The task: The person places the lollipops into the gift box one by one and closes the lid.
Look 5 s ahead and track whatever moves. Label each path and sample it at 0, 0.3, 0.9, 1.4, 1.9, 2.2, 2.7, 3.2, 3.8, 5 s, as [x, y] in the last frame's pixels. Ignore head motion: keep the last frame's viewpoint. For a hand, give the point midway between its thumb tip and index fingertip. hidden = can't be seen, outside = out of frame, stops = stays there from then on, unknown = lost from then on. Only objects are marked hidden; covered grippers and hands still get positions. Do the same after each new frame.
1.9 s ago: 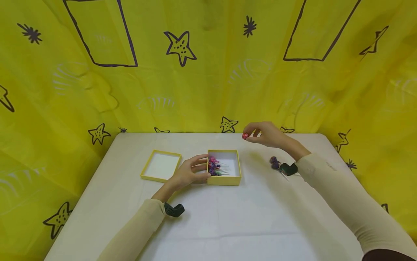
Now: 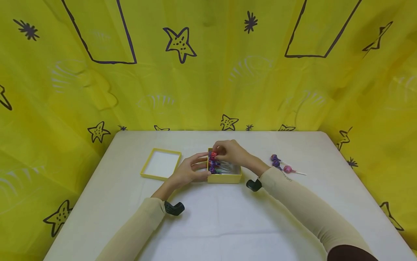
right hand: [216, 157] [215, 158] [215, 158] [215, 157] [221, 155] [228, 152] [250, 150] [271, 153] [284, 164] [290, 171]

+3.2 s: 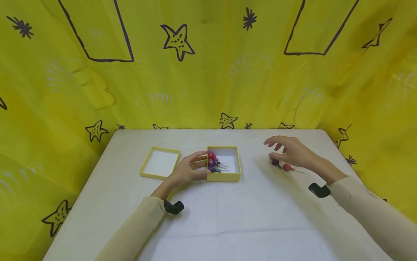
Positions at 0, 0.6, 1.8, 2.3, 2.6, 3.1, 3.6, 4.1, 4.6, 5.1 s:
pink lollipop: [287, 167] hidden [287, 166] [287, 166] [287, 166] [288, 166] [286, 159] [281, 148] [270, 139] [259, 136]
right hand: [271, 151] [283, 162] [289, 169] [289, 169] [289, 169] [290, 169] [289, 162] [284, 151] [272, 142] [262, 138]

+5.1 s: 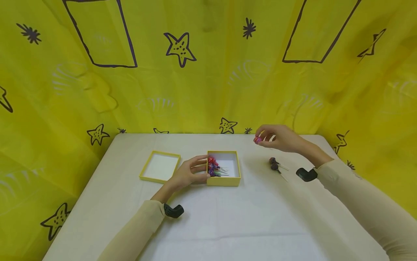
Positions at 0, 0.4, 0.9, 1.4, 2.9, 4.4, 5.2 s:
pink lollipop: [258, 140] [250, 140] [235, 143] [223, 153] [218, 172] stops
right hand: [261, 143] [253, 142] [239, 145] [226, 155] [221, 174] [224, 163] [244, 154]

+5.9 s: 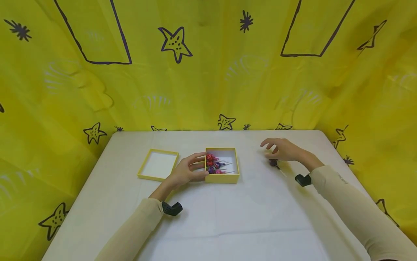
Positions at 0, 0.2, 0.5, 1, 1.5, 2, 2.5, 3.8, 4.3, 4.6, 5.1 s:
purple and pink lollipop: [270, 157] [270, 157] [270, 157] [270, 156] [270, 157] [271, 155] [269, 144] [235, 138] [224, 143] [219, 149] [214, 158]
right hand: [267, 152] [269, 154] [272, 156] [273, 157] [273, 157] [273, 156] [272, 146] [239, 140] [227, 146] [221, 152] [217, 160]

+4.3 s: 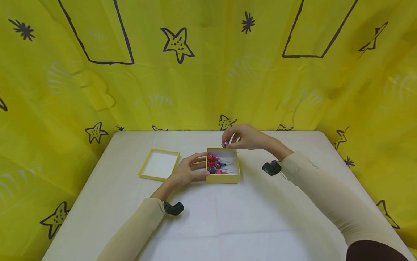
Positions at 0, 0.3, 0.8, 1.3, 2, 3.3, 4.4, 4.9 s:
purple and pink lollipop: [225, 144] [220, 150] [215, 158] [213, 162] stops
right hand: [228, 146] [222, 152] [218, 160] [217, 163] [216, 165] [227, 159] [269, 160] [275, 163]

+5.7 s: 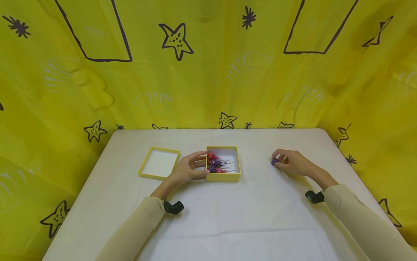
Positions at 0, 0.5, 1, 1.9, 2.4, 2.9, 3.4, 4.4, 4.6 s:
dark purple lollipop: [275, 162] [274, 161] [274, 159] [265, 147] [250, 140] [234, 138] [223, 146] [217, 157] [217, 157]
right hand: [278, 164] [277, 164] [277, 162] [268, 150] [254, 142] [237, 140] [225, 148] [219, 158] [219, 158]

